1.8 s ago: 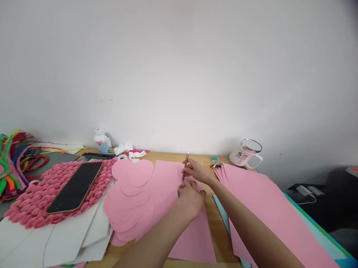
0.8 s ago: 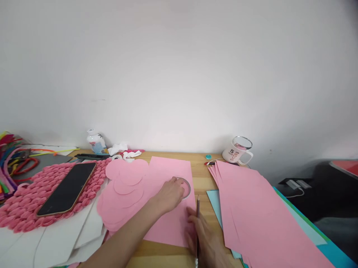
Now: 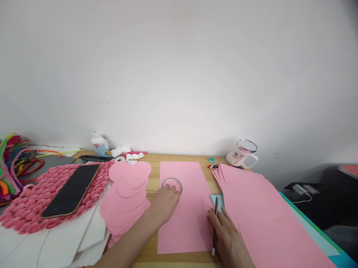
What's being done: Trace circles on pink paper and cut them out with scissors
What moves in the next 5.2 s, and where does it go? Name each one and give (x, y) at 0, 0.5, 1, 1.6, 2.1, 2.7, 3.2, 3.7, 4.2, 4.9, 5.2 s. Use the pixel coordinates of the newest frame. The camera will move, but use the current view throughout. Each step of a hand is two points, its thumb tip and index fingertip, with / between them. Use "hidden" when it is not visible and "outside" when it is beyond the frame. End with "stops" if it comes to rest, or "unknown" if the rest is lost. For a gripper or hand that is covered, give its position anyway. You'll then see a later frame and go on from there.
dark pencil: (215, 225) (184, 206) (185, 207) (188, 199) (188, 199) (196, 195) (196, 196) (200, 181) (176, 164) (173, 164) (181, 164)
left hand: (167, 200)/(175, 201) (157, 183)/(162, 181) (110, 166)/(100, 171) (169, 203)/(174, 201) (167, 208)/(173, 200) (172, 198)/(178, 191) (177, 195)/(179, 190) (174, 194)/(181, 188) stops
right hand: (220, 224)/(206, 215) (185, 205)/(176, 201) (185, 206)/(177, 206) (182, 200)/(180, 197) (188, 202)/(181, 200) (193, 196)/(189, 191) (191, 193)/(189, 188) (193, 177)/(190, 178) (172, 165)/(173, 166) (172, 167)/(172, 165) (179, 166)/(178, 165)

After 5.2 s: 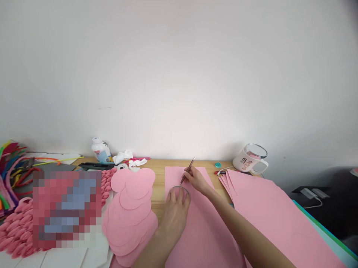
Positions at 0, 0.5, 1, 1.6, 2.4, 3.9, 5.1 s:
dark pencil: (187, 171) (175, 172) (201, 180) (214, 197) (200, 235) (177, 240) (162, 186)
left hand: (180, 207)/(187, 195) (181, 206)/(187, 195) (185, 204)/(187, 200) (175, 202)/(182, 203) (179, 201)/(185, 200) (177, 206)/(187, 199) (179, 213)/(186, 206)
right hand: (185, 173)/(185, 172) (174, 176)/(174, 174) (196, 182)/(197, 183) (206, 193)/(204, 196) (193, 227)/(191, 228) (183, 230)/(174, 233) (166, 191)/(162, 187)

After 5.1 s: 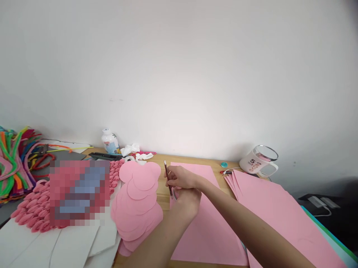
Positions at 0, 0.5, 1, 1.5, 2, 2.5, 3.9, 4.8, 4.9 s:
dark pencil: (168, 179) (172, 171) (199, 164) (201, 173) (201, 173) (201, 174) (200, 174) (194, 180) (192, 181)
metal ring template: (184, 192) (183, 192) (184, 192) (184, 184) (185, 194) (186, 209) stops
pink paper sheet: (196, 204) (196, 204) (196, 204) (195, 193) stops
left hand: (183, 207)/(189, 200) (184, 208)/(192, 194) (186, 206)/(195, 196) (179, 194)/(185, 195) (176, 211)/(183, 206) (176, 232)/(187, 223) (193, 226)/(197, 212) (185, 227)/(198, 213) (186, 227)/(196, 213)
right hand: (171, 185)/(168, 180) (173, 176)/(170, 171) (196, 166)/(196, 165) (202, 178)/(193, 175) (202, 178)/(193, 172) (202, 180)/(192, 172) (200, 178)/(192, 172) (188, 180)/(188, 187) (186, 182)/(187, 189)

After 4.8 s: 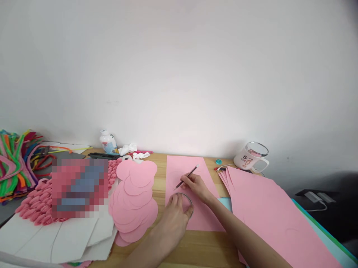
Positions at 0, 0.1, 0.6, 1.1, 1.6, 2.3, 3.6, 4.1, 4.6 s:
dark pencil: (187, 176) (185, 177) (184, 177) (205, 186) (220, 216) (205, 253) (192, 173) (160, 192) (156, 197)
left hand: (179, 220)/(191, 208) (179, 221)/(190, 208) (179, 218)/(190, 208) (178, 216)/(191, 208) (177, 215)/(192, 209) (181, 212)/(191, 209) (177, 215)/(185, 213) (177, 214)/(185, 211) (178, 217)/(187, 210)
right hand: (182, 176)/(182, 183) (180, 178)/(181, 185) (179, 180)/(182, 186) (198, 187)/(200, 197) (209, 210)/(207, 215) (197, 240)/(196, 242) (188, 174)/(186, 174) (163, 203)/(161, 202) (163, 208)/(159, 208)

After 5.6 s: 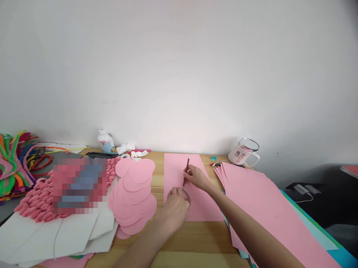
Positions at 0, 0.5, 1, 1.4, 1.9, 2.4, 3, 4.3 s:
dark pencil: (186, 172) (216, 199) (216, 204) (219, 204) (222, 204) (220, 203) (210, 176) (212, 175)
metal ring template: (179, 200) (174, 199) (173, 198) (195, 199) stops
left hand: (173, 214)/(184, 209) (166, 211)/(179, 208) (171, 210)/(176, 214) (192, 214)/(198, 213) (197, 216)/(199, 213) (196, 213)/(198, 214) (199, 210)/(204, 198) (202, 212)/(204, 204)
right hand: (184, 175)/(185, 174) (214, 196)/(207, 193) (216, 204)/(209, 204) (213, 202)/(212, 203) (215, 201)/(214, 203) (213, 201)/(212, 202) (206, 174)/(203, 178) (206, 175)/(208, 179)

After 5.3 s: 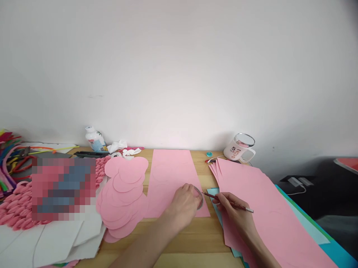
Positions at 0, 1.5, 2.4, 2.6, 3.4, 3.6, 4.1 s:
dark pencil: (228, 202) (213, 237) (200, 239) (194, 241) (236, 204) (213, 170) (174, 186)
left hand: (190, 211)/(195, 205) (193, 204)/(199, 199) (196, 208)/(201, 198) (196, 208)/(201, 198) (193, 207)/(199, 201) (195, 214)/(198, 199) (196, 214)/(198, 202)
right hand: (218, 195)/(216, 201) (199, 227)/(197, 227) (195, 233)/(189, 230) (189, 225)/(184, 222) (219, 199)/(219, 199) (204, 175)/(203, 176) (177, 191)/(172, 193)

